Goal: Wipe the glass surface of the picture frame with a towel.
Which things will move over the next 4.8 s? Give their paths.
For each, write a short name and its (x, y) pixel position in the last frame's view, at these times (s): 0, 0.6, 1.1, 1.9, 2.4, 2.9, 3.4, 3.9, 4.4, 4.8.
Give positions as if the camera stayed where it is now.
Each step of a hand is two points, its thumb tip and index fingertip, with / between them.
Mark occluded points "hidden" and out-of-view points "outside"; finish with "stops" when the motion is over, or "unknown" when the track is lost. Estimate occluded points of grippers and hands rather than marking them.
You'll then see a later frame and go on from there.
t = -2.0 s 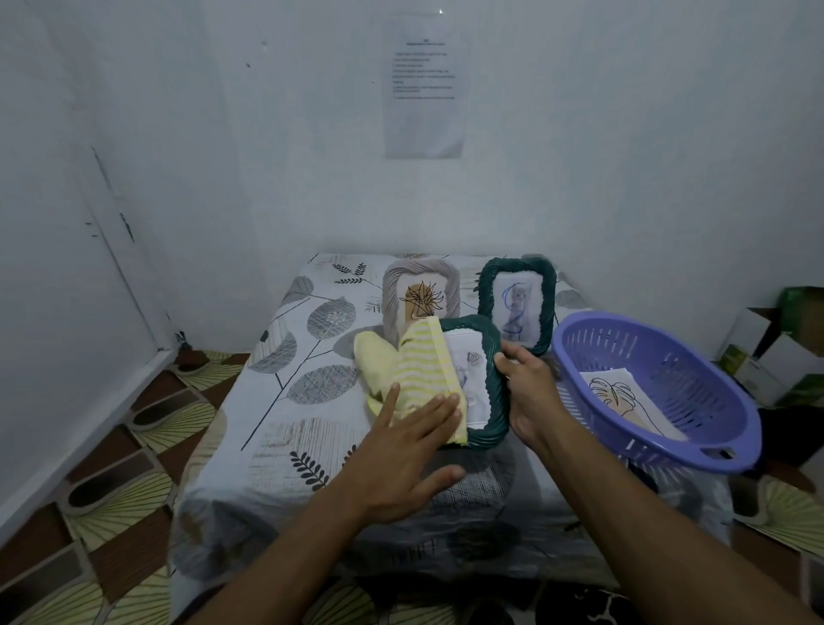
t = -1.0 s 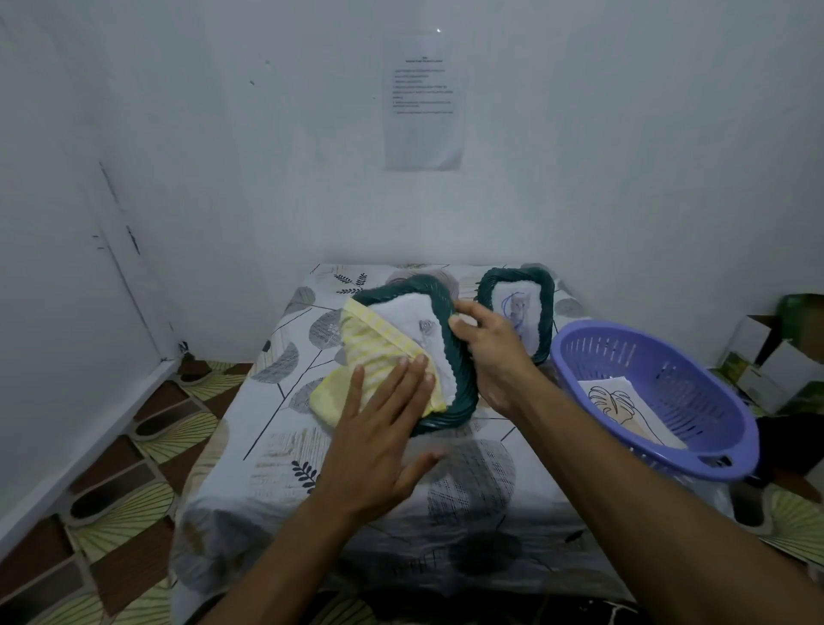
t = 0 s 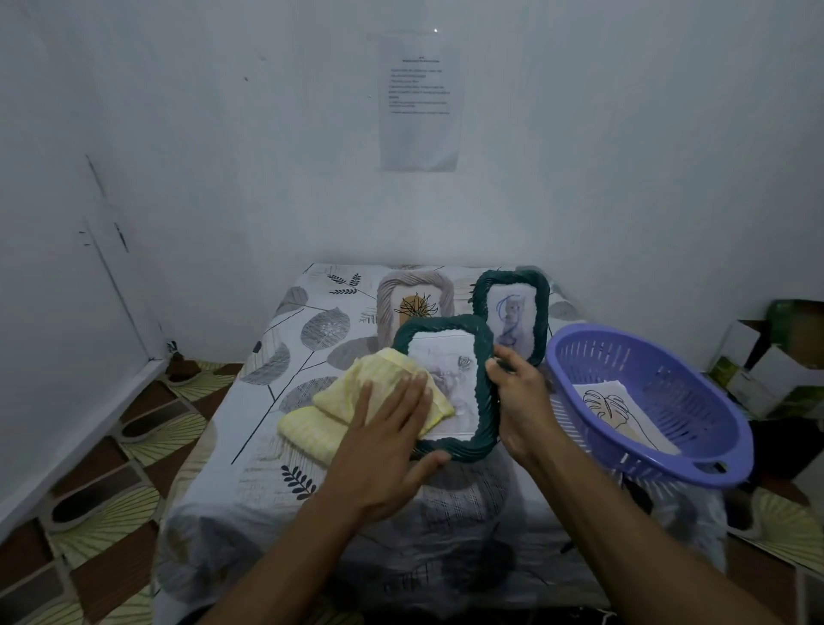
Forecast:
yellow striped towel: (357, 403) (352, 403) (352, 398) (353, 410) (349, 422) (334, 436) (277, 457) (266, 453) stops
green frame with rose drawing: (444, 387) (445, 392) (439, 403) (438, 417) (451, 408) (451, 411) (427, 411) (357, 378) (332, 352) (320, 337)
left hand: (447, 451)/(429, 386) (418, 387)/(428, 370) (432, 389)/(427, 352) (438, 414)/(441, 376) (436, 435)/(443, 398) (393, 399)/(383, 367) (322, 432)/(320, 404) (302, 357)/(323, 374) (294, 340)/(309, 333) (286, 322)/(305, 317)
right hand: (487, 362)/(477, 349) (485, 365)/(474, 352) (477, 376)/(467, 362) (478, 390)/(465, 375) (492, 381)/(481, 369) (493, 384)/(484, 374) (470, 388)/(463, 375) (404, 359)/(396, 344) (392, 360)/(381, 348) (385, 410)/(386, 395)

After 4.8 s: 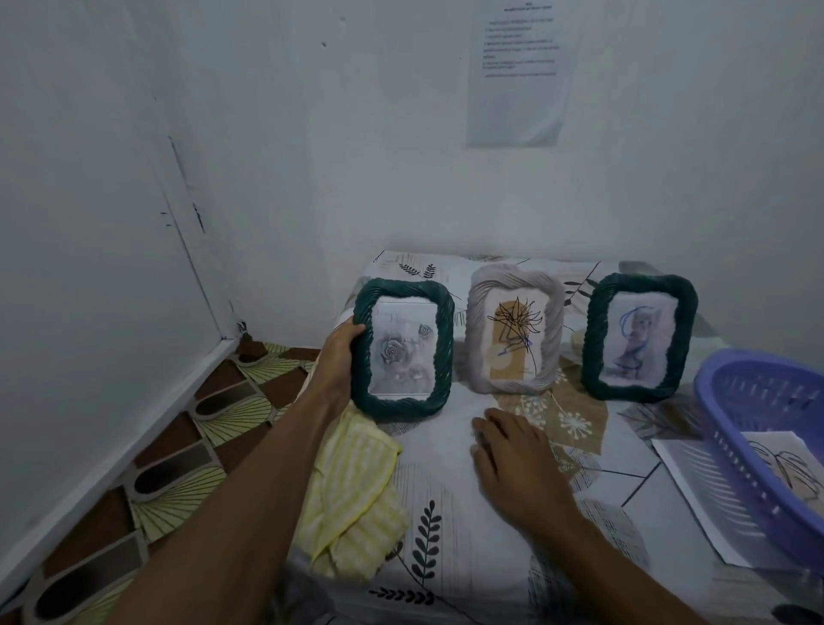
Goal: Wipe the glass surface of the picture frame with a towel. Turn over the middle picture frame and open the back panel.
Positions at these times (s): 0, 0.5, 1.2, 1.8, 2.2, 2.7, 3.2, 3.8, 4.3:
green frame with rose drawing: (403, 348) (405, 330) stops
gray picture frame: (514, 331) (514, 331) (514, 331) (514, 331) (517, 332) (523, 337) (534, 368) (511, 435) (532, 502)
brown cardboard back panel: hidden hidden hidden hidden hidden hidden (520, 422) (513, 439) (537, 508)
paper with spiky plant drawing: (514, 332) (514, 332) (514, 332) (514, 332) (518, 333) (526, 339) (541, 366) hidden hidden
left hand: (365, 326)/(386, 322) (376, 311)/(391, 316) (397, 347)/(382, 324) (471, 428)/(458, 398) (500, 297)/(490, 262) (498, 297)/(499, 280) (517, 334)/(506, 334) (514, 418)/(453, 351) (496, 407)/(481, 418)
right hand: (478, 443)/(475, 420) (477, 443)/(473, 422) (488, 436)/(482, 421) (557, 450)/(547, 433) (558, 446)/(547, 425) (575, 436)/(561, 420) (519, 401)/(540, 372) (583, 421)/(579, 380) (592, 413)/(585, 384)

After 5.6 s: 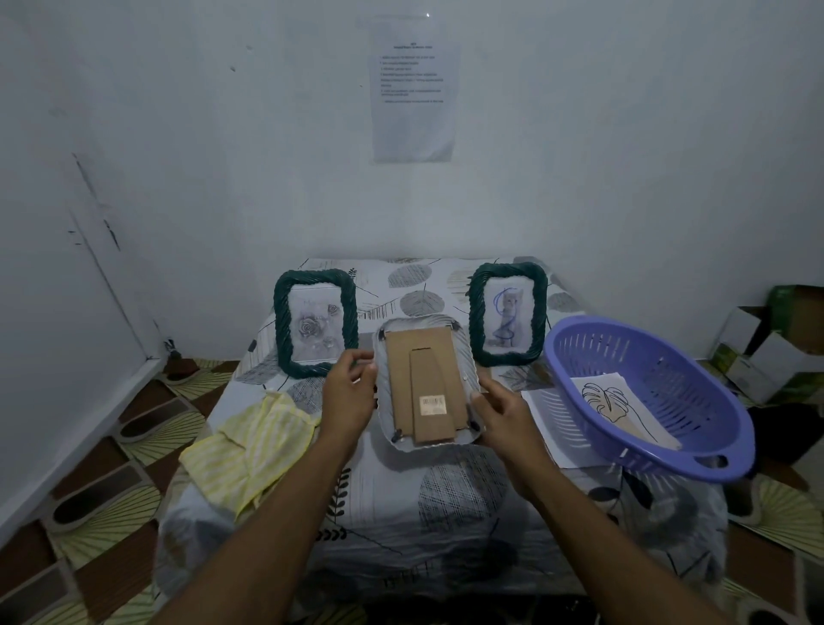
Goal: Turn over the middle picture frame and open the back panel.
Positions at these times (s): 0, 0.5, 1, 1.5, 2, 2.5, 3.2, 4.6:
gray picture frame: (427, 383) (431, 384) (434, 385) (440, 405) (475, 427) (479, 431) (489, 433) (466, 425)
brown cardboard back panel: (426, 383) (430, 384) (433, 385) (439, 405) (473, 426) (475, 428) (483, 421) (362, 429)
left hand: (373, 362)/(377, 354) (404, 424)/(375, 356) (395, 406)/(382, 356) (387, 394)/(392, 376) (432, 410)/(424, 428) (464, 418)/(452, 403) (468, 405)/(469, 393) (379, 431)/(368, 414)
right hand: (470, 389)/(463, 370) (463, 422)/(467, 374) (488, 407)/(474, 379) (496, 417)/(488, 394) (532, 440)/(526, 429) (520, 424)/(508, 408) (525, 420)/(507, 399) (502, 418)/(497, 410)

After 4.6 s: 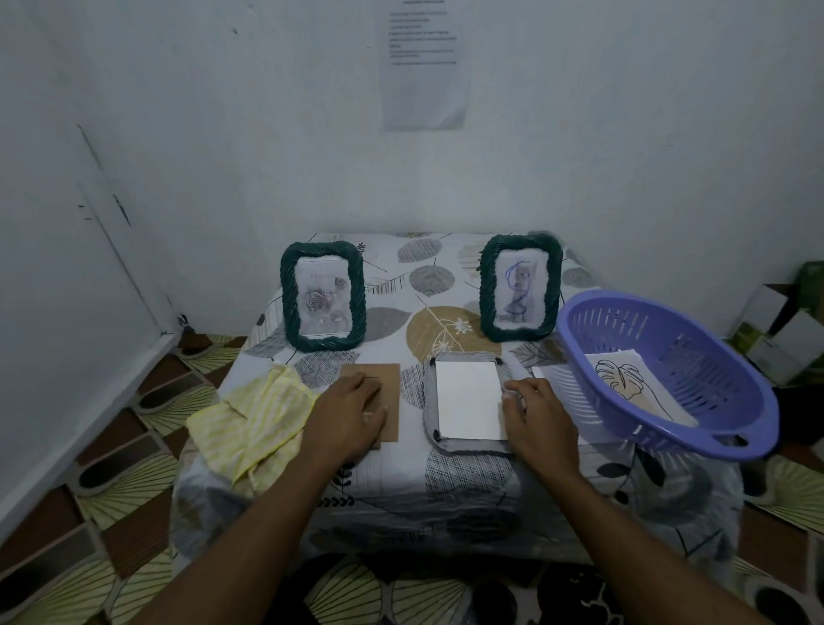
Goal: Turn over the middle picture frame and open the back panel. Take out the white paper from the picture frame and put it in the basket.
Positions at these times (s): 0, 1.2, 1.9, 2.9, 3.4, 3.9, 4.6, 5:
paper with spiky plant drawing: (469, 399) (472, 397) (520, 376) (580, 401) (585, 415) stops
paper with monstera leaf drawing: (635, 388) (635, 388) (635, 388) (635, 388) (635, 388) (635, 388) (643, 387) (656, 347)
left hand: (386, 404)/(376, 388) (447, 386)/(444, 371) (490, 365)/(491, 365) (550, 393)/(562, 393) (575, 337)/(575, 331) (587, 351)/(564, 324) (590, 351)/(567, 323) (569, 325)/(552, 311)
right hand: (511, 393)/(507, 386) (510, 398)/(505, 384) (575, 371)/(579, 355) (574, 363)/(576, 354) (603, 342)/(597, 363) (584, 375)/(607, 378) (598, 374)/(610, 379) (639, 309)/(640, 320)

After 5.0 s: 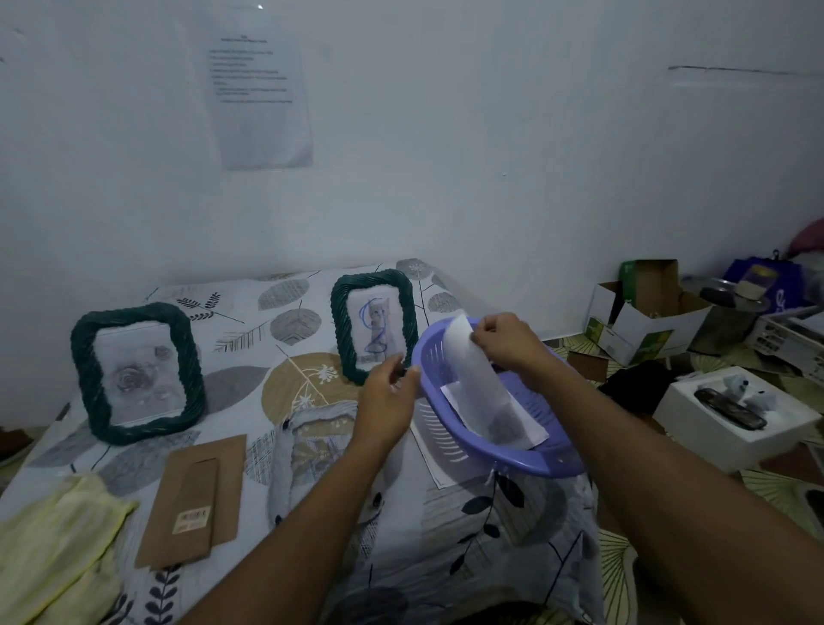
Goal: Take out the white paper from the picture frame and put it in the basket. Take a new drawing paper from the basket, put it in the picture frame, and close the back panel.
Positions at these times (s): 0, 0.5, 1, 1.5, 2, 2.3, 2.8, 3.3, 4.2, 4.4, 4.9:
brown cardboard back panel: (193, 500) (193, 500) (193, 500) (193, 500) (193, 500) (193, 500) (193, 500) (193, 500) (215, 473) (256, 453) (334, 447)
paper with monstera leaf drawing: (479, 380) (299, 431) (286, 476) (281, 478) (279, 479) (279, 479) (278, 482) (273, 486) (257, 504) (244, 543) (244, 543)
left hand: (414, 364)/(401, 349) (304, 401)/(294, 378) (294, 457)/(299, 438) (300, 468)/(296, 456) (302, 469)/(294, 454) (306, 467)/(295, 443) (304, 468)/(296, 446) (296, 458)/(290, 442) (226, 452)/(202, 456) (273, 432)/(249, 428) (285, 439)/(290, 411)
right hand: (478, 335)/(479, 346) (363, 383)/(367, 366) (351, 449)/(355, 429) (352, 449)/(349, 430) (358, 445)/(355, 427) (353, 446)/(354, 426) (351, 448)/(356, 424) (351, 448)/(356, 422) (346, 433)/(351, 412) (326, 409)/(324, 402) (368, 405)/(365, 388)

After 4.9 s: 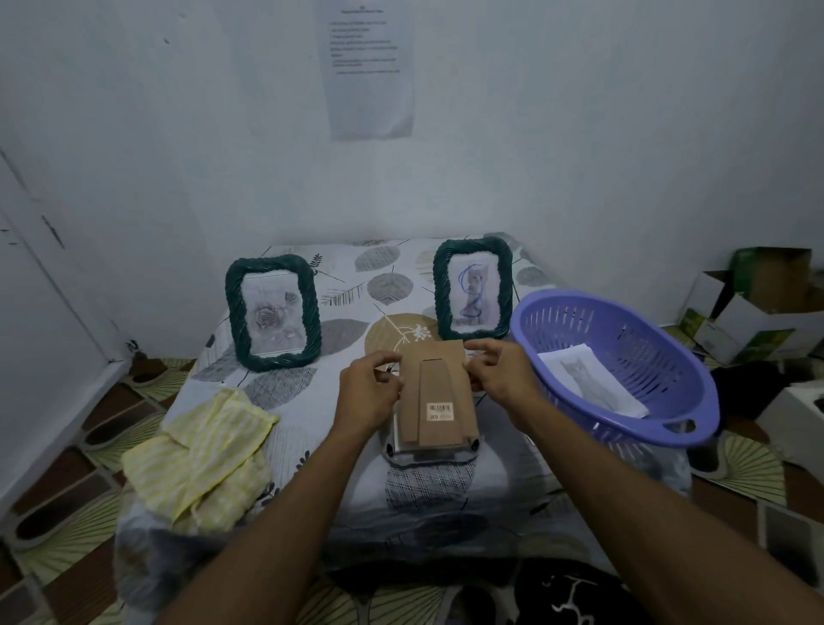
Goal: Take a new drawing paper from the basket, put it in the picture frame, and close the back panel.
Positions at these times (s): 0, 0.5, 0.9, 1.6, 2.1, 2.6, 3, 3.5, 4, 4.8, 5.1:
gray picture frame: (431, 416) (431, 416) (431, 416) (431, 416) (431, 416) (431, 416) (417, 404) (417, 404) (416, 404) (418, 404) (413, 399)
brown cardboard back panel: (435, 394) (428, 400) (429, 410) (428, 412) (428, 414) (428, 412) (416, 403) (417, 403) (416, 403) (417, 403) (413, 394)
left hand: (395, 380)/(400, 357) (389, 390)/(394, 365) (392, 395)/(394, 372) (402, 399)/(396, 393) (403, 400)/(396, 383) (402, 398)/(396, 382) (391, 385)/(388, 373) (396, 442)/(373, 423) (395, 446)/(386, 440) (404, 405)/(397, 397) (452, 378)/(418, 367)
right hand: (469, 360)/(465, 345) (461, 377)/(457, 354) (453, 385)/(449, 362) (450, 392)/(450, 369) (450, 392)/(456, 367) (448, 388)/(450, 363) (445, 385)/(445, 365) (456, 442)/(462, 432) (452, 445)/(451, 430) (473, 407)/(462, 396) (476, 376)/(458, 369)

